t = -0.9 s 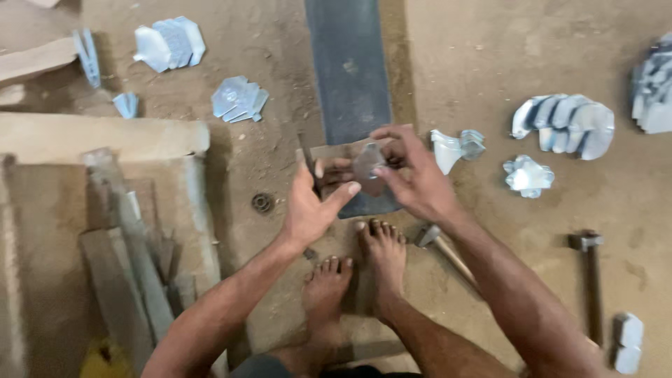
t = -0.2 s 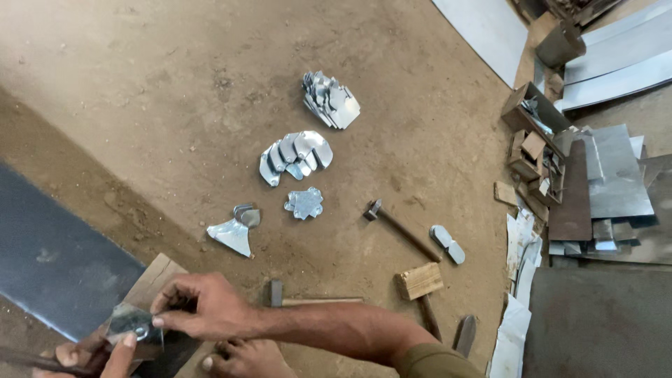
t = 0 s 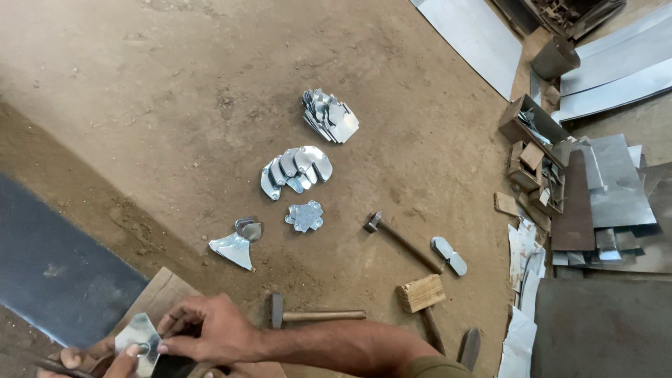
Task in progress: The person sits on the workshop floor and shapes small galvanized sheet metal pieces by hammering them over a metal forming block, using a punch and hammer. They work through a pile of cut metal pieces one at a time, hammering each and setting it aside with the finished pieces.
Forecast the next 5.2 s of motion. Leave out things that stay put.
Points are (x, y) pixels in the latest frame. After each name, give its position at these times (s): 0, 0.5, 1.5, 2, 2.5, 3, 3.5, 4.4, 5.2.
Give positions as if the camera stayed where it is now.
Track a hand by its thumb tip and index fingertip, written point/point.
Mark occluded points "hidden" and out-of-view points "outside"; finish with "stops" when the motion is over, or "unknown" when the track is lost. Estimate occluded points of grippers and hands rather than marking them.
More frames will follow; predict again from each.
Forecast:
flat galvanized metal piece with a round dimple: (140, 344) (153, 336) (109, 357) stops
slim steel punch: (61, 369) (69, 358) (92, 330) (133, 328) (143, 325) (138, 335) (127, 321) (98, 338) (123, 330)
cross-peen hammer with light wooden handle: (312, 315) (312, 315) (300, 307) (257, 309) (229, 307) (207, 304) (236, 300) (219, 297) (197, 306)
left hand: (127, 334)/(109, 332) (148, 334)/(120, 328) (109, 343)/(110, 328) (125, 347)/(123, 326) (129, 351)/(134, 321) (125, 354)/(129, 324) (118, 340)/(121, 318) (106, 347)/(107, 332) (112, 346)/(115, 329)
right hand: (166, 350)/(171, 335) (204, 346)/(200, 332) (314, 320)/(316, 312) (274, 324)/(273, 301) (252, 318)/(235, 291) (246, 323)/(228, 293) (257, 318)/(246, 289) (244, 317)/(235, 291) (225, 319)/(216, 298)

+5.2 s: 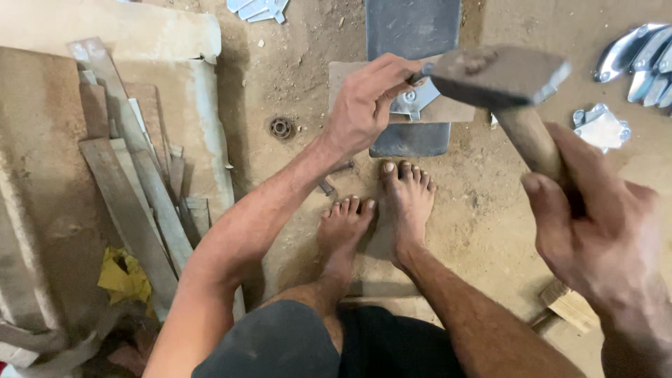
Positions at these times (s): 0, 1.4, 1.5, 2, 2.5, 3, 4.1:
flat galvanized metal piece with a round dimple: (415, 99) (415, 99) (415, 99) (408, 84) outside outside outside
slim steel punch: (417, 76) (392, 46) (429, 64) (391, 47) (363, 113) (342, 164) (322, 178)
cross-peen hammer with light wooden handle: (525, 131) (492, 203) (487, 207) (474, 202) (473, 203) (473, 203) (512, 357)
left hand: (396, 80)/(416, 68) (395, 74)/(395, 50) (403, 96)/(404, 67) (395, 79)/(383, 50) outside (340, 157)/(331, 174) (355, 213)/(361, 200)
right hand: (538, 176)/(547, 143) (490, 223)/(499, 218) (483, 229)/(494, 222) (469, 222)/(486, 213) (470, 223)/(485, 215) (468, 221)/(484, 214) outside

